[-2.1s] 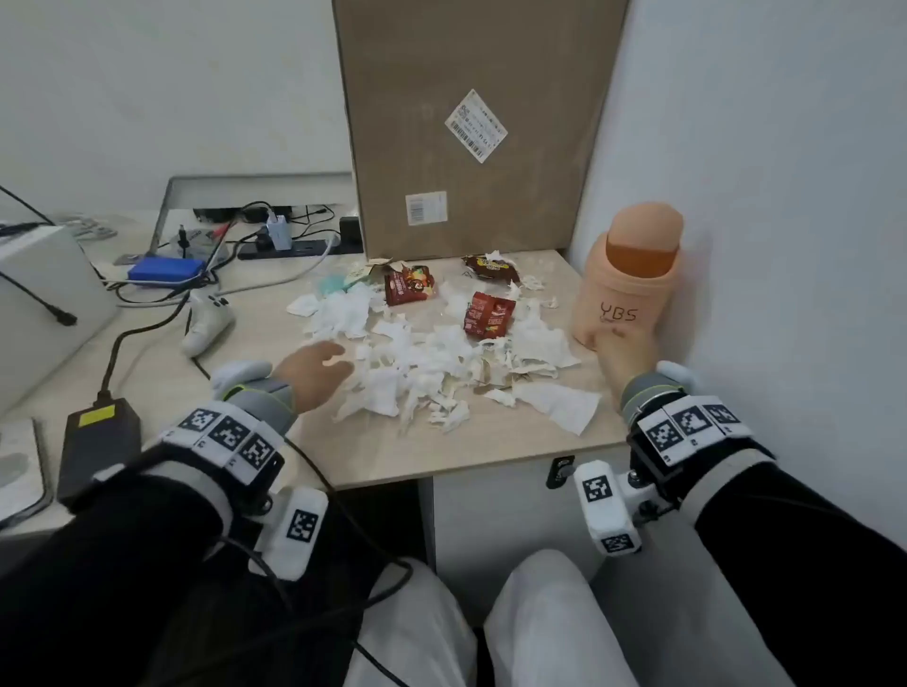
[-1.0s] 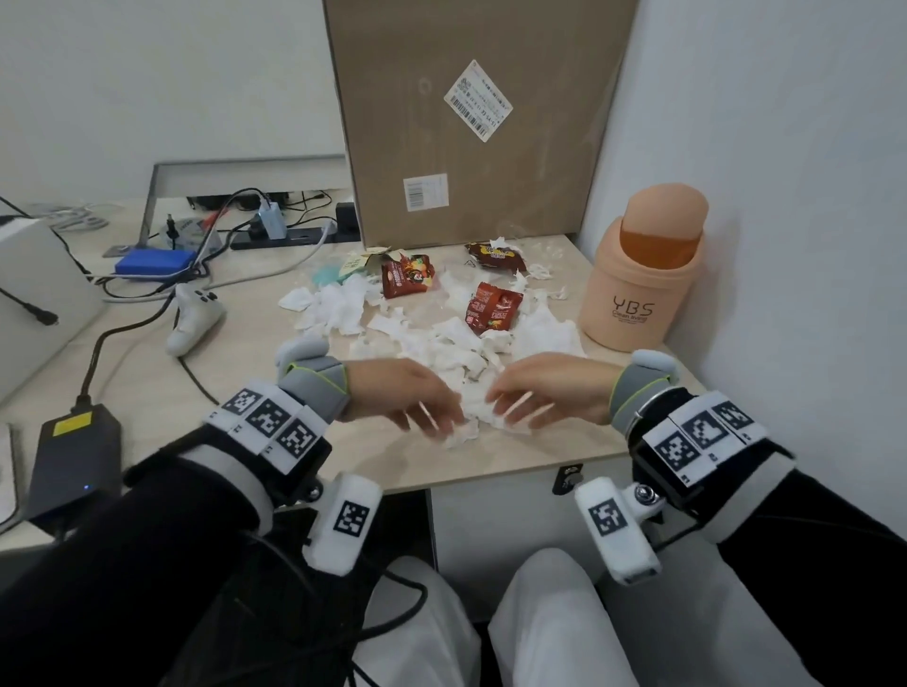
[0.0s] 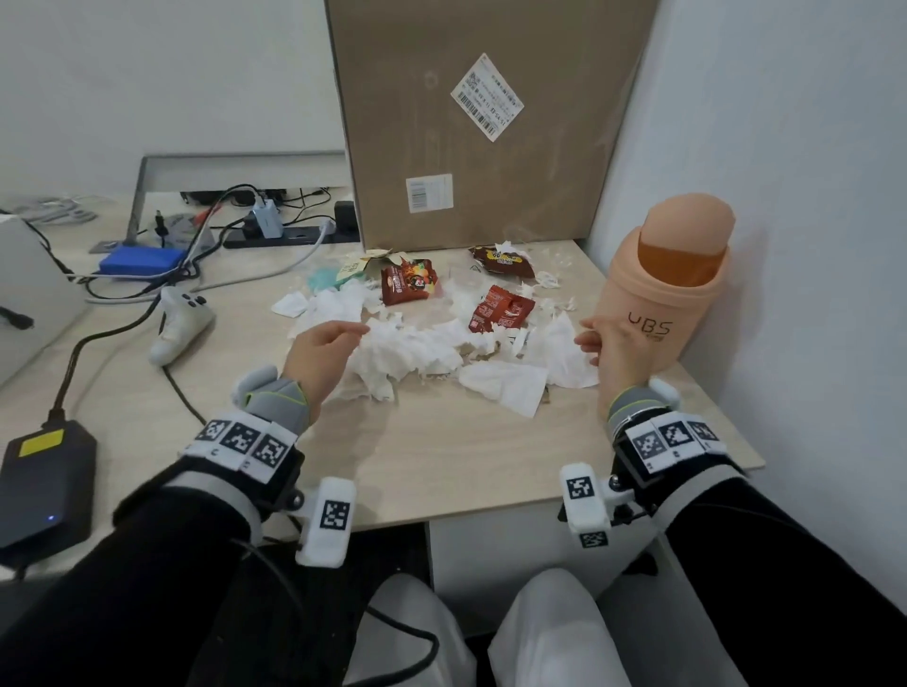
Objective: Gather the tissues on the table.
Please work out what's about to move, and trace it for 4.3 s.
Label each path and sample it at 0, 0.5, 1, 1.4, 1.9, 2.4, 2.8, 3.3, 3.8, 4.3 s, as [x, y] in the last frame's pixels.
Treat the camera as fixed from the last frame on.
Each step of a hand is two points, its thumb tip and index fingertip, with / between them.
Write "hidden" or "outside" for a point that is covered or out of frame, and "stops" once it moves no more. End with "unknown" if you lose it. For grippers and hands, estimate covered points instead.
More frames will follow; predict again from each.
pile of torn white tissues: [432, 351] [466, 356] [442, 355] [442, 355] [442, 355] [442, 355] [438, 369] [434, 359] [447, 362] [452, 365]
dark brown snack wrapper: [503, 262] [503, 262] [503, 262] [503, 262] [503, 262] [482, 247] [465, 263] [485, 271] stops
teal wrapper: [323, 279] [323, 279] [323, 279] [323, 279] [323, 279] [354, 276] [379, 273] [378, 284] stops
pale yellow wrapper: [359, 263] [359, 263] [359, 263] [359, 263] [359, 263] [372, 257] [413, 256] [410, 274] stops
left hand: [352, 335]/[370, 329] [419, 341]/[426, 357] [350, 333]/[374, 330] [391, 419]/[407, 429] [350, 295]/[357, 308] [356, 260]/[344, 265] [402, 276]/[406, 294] [364, 267]/[367, 268] [339, 327]/[323, 318] [391, 336]/[385, 338]
right hand: [593, 327]/[583, 325] [566, 335]/[553, 333] [561, 329]/[541, 333] [473, 395]/[469, 412] [511, 284]/[512, 295] [482, 257]/[499, 255] [472, 279]/[481, 280] [519, 243]/[511, 252] [575, 318]/[561, 313] [552, 331]/[536, 322]

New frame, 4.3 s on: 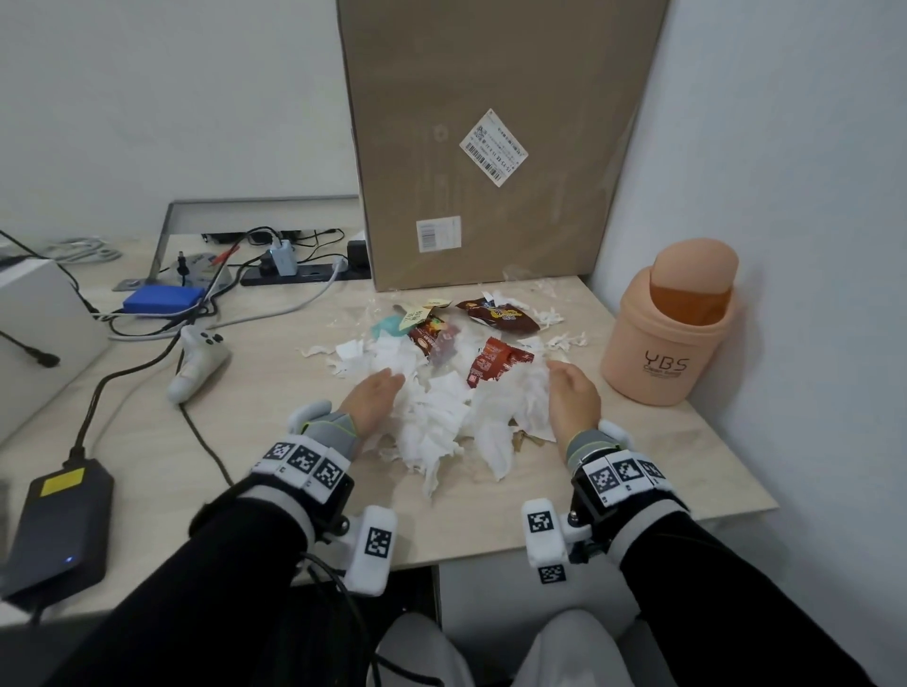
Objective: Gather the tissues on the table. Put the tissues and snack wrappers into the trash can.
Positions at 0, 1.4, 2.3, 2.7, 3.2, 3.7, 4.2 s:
pile of torn white tissues: [461, 404] [450, 425] [470, 402] [465, 396] stops
red snack wrapper: [497, 360] [477, 373] [534, 278] [519, 295] [484, 293] [450, 298] [436, 302]
left hand: [401, 374]/[395, 375] [449, 411]/[436, 362] [442, 408]/[425, 351] [405, 336]/[418, 332] [451, 327]/[465, 324] [469, 314]/[459, 321] [448, 311]/[426, 311]
right hand: [558, 369]/[542, 360] [480, 402]/[478, 357] [521, 299]/[517, 289] [511, 314]/[507, 312] [473, 310]/[472, 303] [459, 330]/[445, 321] [484, 305]/[473, 302]

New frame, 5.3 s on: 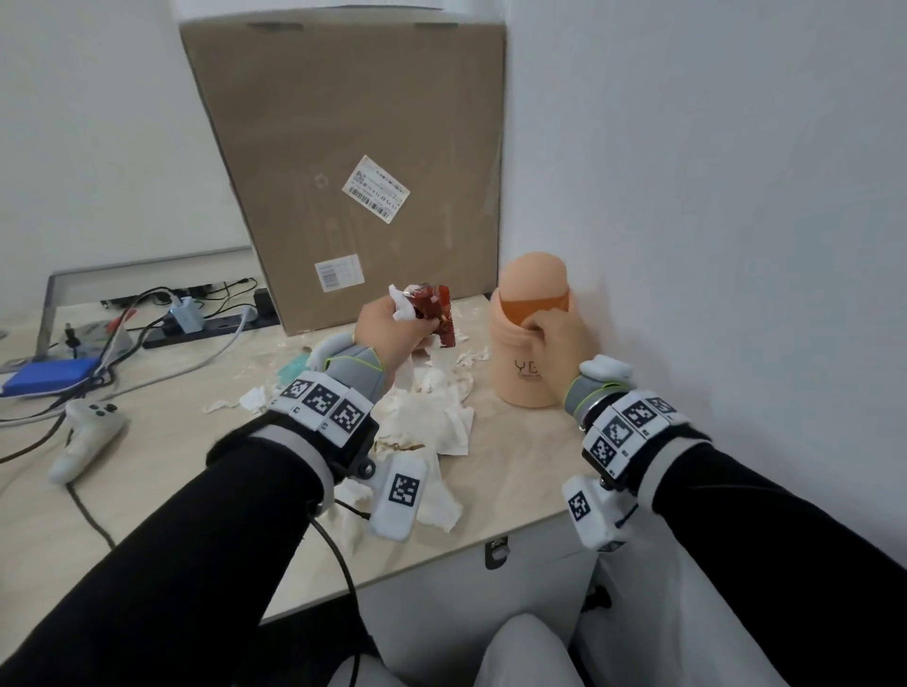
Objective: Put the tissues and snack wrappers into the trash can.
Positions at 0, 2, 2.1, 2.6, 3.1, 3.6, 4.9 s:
peach mini trash can: [529, 333] [492, 341] [494, 341] [489, 343] [485, 343] [488, 341] [495, 342]
wad of white tissues: hidden hidden hidden hidden [327, 478] [338, 434] [483, 315]
left hand: [434, 322]/[427, 311] [503, 333]/[488, 349] [484, 319]/[485, 329] [473, 328]/[462, 315] [358, 447]/[355, 404] [333, 439]/[324, 415] [470, 312]/[472, 298]
right hand: [536, 327]/[524, 325] [474, 359]/[526, 303] [468, 358]/[524, 301] [472, 355]/[530, 302] [466, 382]/[521, 333] stops

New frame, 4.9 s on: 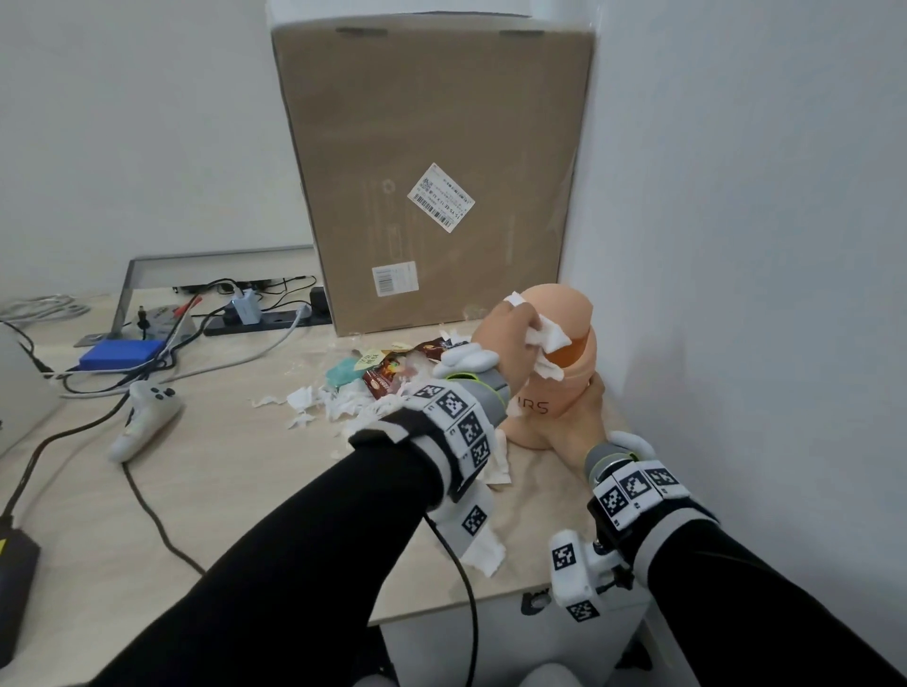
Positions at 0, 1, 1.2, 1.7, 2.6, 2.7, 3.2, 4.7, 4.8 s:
peach mini trash can: [553, 368] [549, 372] [551, 371] [551, 370] [519, 368] [518, 366] [510, 361] [448, 375] [448, 375]
wad of white tissues: [544, 340] [564, 353] [573, 350] [570, 352] [549, 350] [549, 350] [549, 350] hidden hidden
clear plastic bag with tissues: hidden hidden hidden hidden [447, 406] [446, 407] [446, 397] [405, 302] [410, 296]
left hand: [531, 336]/[534, 320] [530, 378]/[494, 364] [540, 356]/[538, 326] [540, 358]/[532, 348] [435, 451]/[422, 409] [428, 439]/[405, 395] [424, 406]/[410, 404] [373, 298]/[374, 291] [374, 291]/[374, 283]
right hand: [516, 406]/[585, 368] [510, 406]/[582, 365] [515, 409]/[585, 367] [512, 412]/[579, 367] [509, 420]/[570, 375] [512, 406]/[576, 365] [499, 408]/[565, 351] [548, 335]/[622, 278] [498, 306]/[565, 227]

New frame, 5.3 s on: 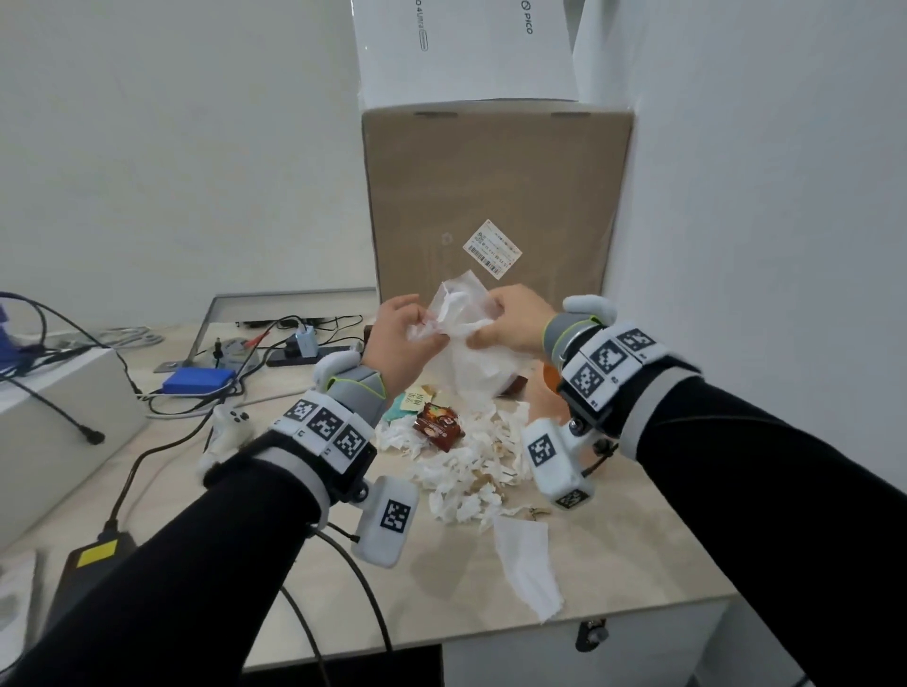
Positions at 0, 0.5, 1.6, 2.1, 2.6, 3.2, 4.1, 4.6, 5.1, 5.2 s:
peach mini trash can: [546, 394] [546, 394] [546, 394] [546, 394] [598, 395] [614, 381] [613, 386] [612, 387] [607, 395] [632, 391]
clear plastic bag with tissues: [468, 337] [465, 337] [461, 381] [495, 367] [551, 360] hidden hidden hidden hidden hidden
left hand: [444, 332]/[438, 327] [460, 338]/[460, 351] [457, 375]/[466, 361] [476, 362]/[477, 343] [513, 350]/[523, 328] [567, 382]/[562, 382] [593, 396]/[565, 417] [576, 396]/[568, 372] [515, 409]/[524, 398] [532, 426]/[540, 421]
right hand: [464, 341]/[477, 321] [486, 330]/[476, 340] [474, 380]/[477, 369] [591, 351]/[611, 324] [559, 412]/[612, 357] [563, 400]/[601, 369] [571, 409]/[612, 366] [567, 400]/[620, 343] [584, 414]/[593, 400] [600, 412]/[611, 397]

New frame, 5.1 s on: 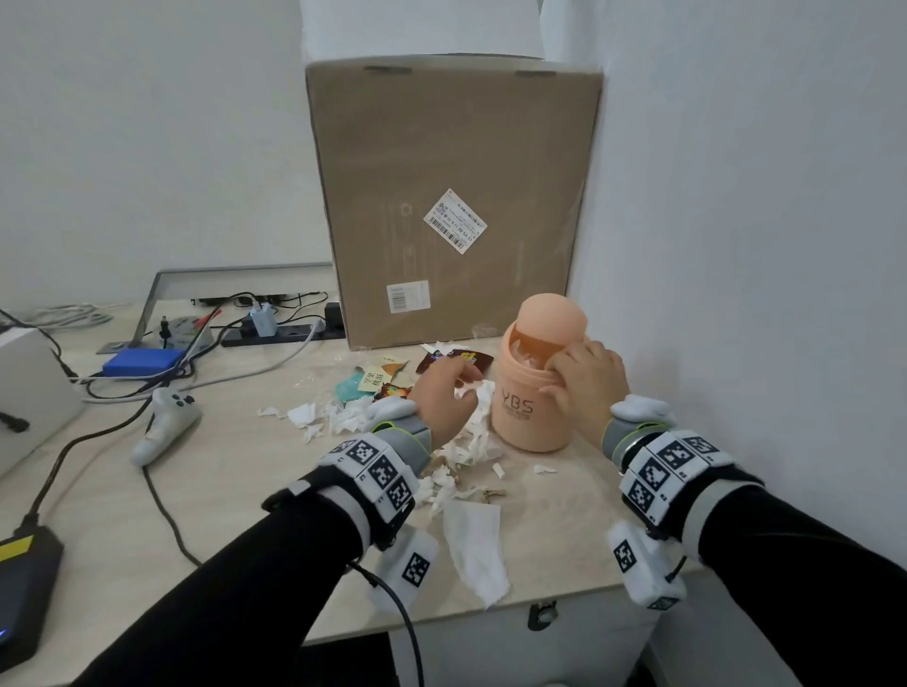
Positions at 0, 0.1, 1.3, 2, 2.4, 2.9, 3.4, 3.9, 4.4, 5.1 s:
peach mini trash can: [539, 375] [561, 369] [562, 389] [554, 384] [554, 386] [548, 382] [555, 377] stops
long white tissue sheet: [476, 548] [476, 548] [480, 552] [457, 469] [439, 464] [452, 383] [554, 362] [552, 375] [546, 359] [552, 363]
left hand: [469, 389]/[479, 377] [486, 407]/[495, 401] [475, 536]/[488, 494] [431, 455]/[423, 449] [419, 450]/[425, 432] [437, 361]/[450, 346] [537, 357]/[547, 348] [547, 350]/[540, 353] [529, 357]/[496, 358] [570, 363]/[537, 404]
right hand: [542, 394]/[550, 379] [557, 391]/[569, 375] [557, 403]/[563, 393] [552, 403]/[557, 391] [550, 404]/[554, 398] [545, 406]/[566, 368] [543, 390]/[579, 346] [531, 399]/[590, 342] [529, 400]/[588, 339] [537, 386]/[589, 343]

